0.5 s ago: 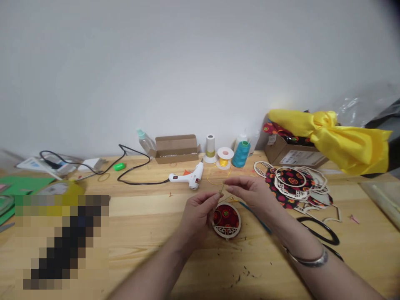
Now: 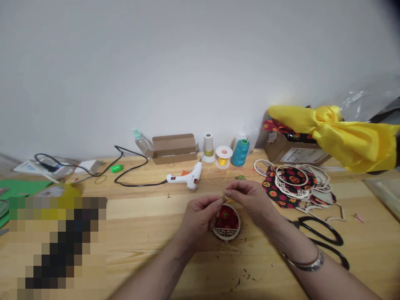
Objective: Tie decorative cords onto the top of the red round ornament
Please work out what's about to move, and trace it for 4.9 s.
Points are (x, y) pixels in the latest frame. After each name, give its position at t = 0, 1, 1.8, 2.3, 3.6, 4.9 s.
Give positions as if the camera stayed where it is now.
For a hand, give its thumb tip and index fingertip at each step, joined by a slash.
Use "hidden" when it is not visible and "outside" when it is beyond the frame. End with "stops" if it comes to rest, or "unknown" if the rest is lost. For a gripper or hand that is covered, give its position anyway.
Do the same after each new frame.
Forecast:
left hand: (223, 200)/(226, 201) (222, 200)/(224, 203) (222, 199)/(223, 200) (218, 195)/(218, 198) (221, 197)/(225, 197) (219, 195)/(222, 198)

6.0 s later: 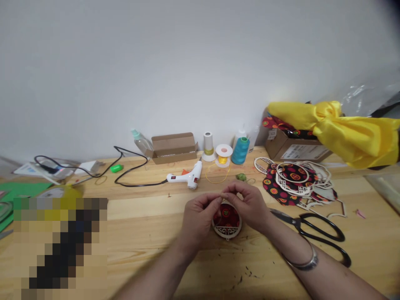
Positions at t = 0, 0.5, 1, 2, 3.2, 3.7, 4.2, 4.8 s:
left hand: (223, 199)/(224, 197) (218, 193)/(219, 196) (217, 193)/(219, 195) (220, 195)/(222, 195) (224, 198)/(226, 200) (224, 197)/(225, 200) (223, 196)/(226, 197) (227, 201)/(228, 212)
right hand: (224, 193)/(223, 195) (222, 192)/(222, 190) (222, 191)/(223, 194) (221, 197)/(222, 200) (224, 190)/(227, 192) (228, 185)/(227, 185) (225, 193)/(224, 198) (227, 187)/(221, 192)

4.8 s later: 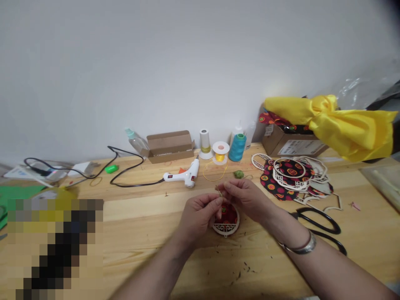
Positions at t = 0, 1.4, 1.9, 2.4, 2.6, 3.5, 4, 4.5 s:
left hand: (224, 198)/(225, 209) (216, 193)/(218, 196) (226, 203)/(229, 207) (219, 197)/(222, 200) (219, 197)/(221, 201) (226, 205)/(231, 208) (223, 200)/(226, 205) (221, 198)/(224, 202)
right hand: (224, 184)/(218, 189) (220, 195)/(217, 195) (221, 196)/(222, 197) (222, 189)/(220, 185) (223, 190)/(218, 188) (223, 198)/(223, 198) (222, 195)/(223, 197) (221, 194)/(222, 198)

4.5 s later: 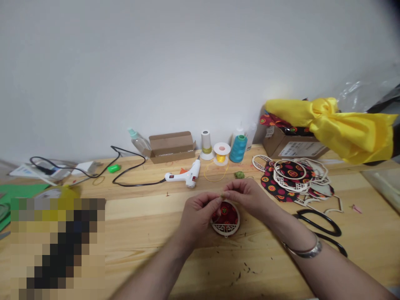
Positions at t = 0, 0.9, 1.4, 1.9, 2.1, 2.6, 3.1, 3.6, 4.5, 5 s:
left hand: (222, 198)/(224, 202) (221, 197)/(223, 199) (223, 197)/(224, 199) (223, 197)/(221, 192) (221, 196)/(221, 193) (222, 198)/(222, 195) (222, 197)/(223, 197) (219, 194)/(219, 195) stops

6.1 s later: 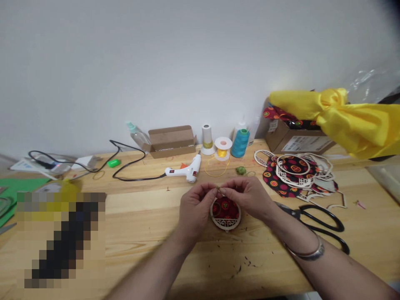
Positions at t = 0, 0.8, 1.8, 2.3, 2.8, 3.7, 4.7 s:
left hand: (218, 190)/(218, 188) (218, 191)/(219, 189) (219, 190)/(218, 189) (218, 190)/(218, 189) (219, 190)/(220, 189) (218, 193)/(219, 196) (220, 189)/(220, 191)

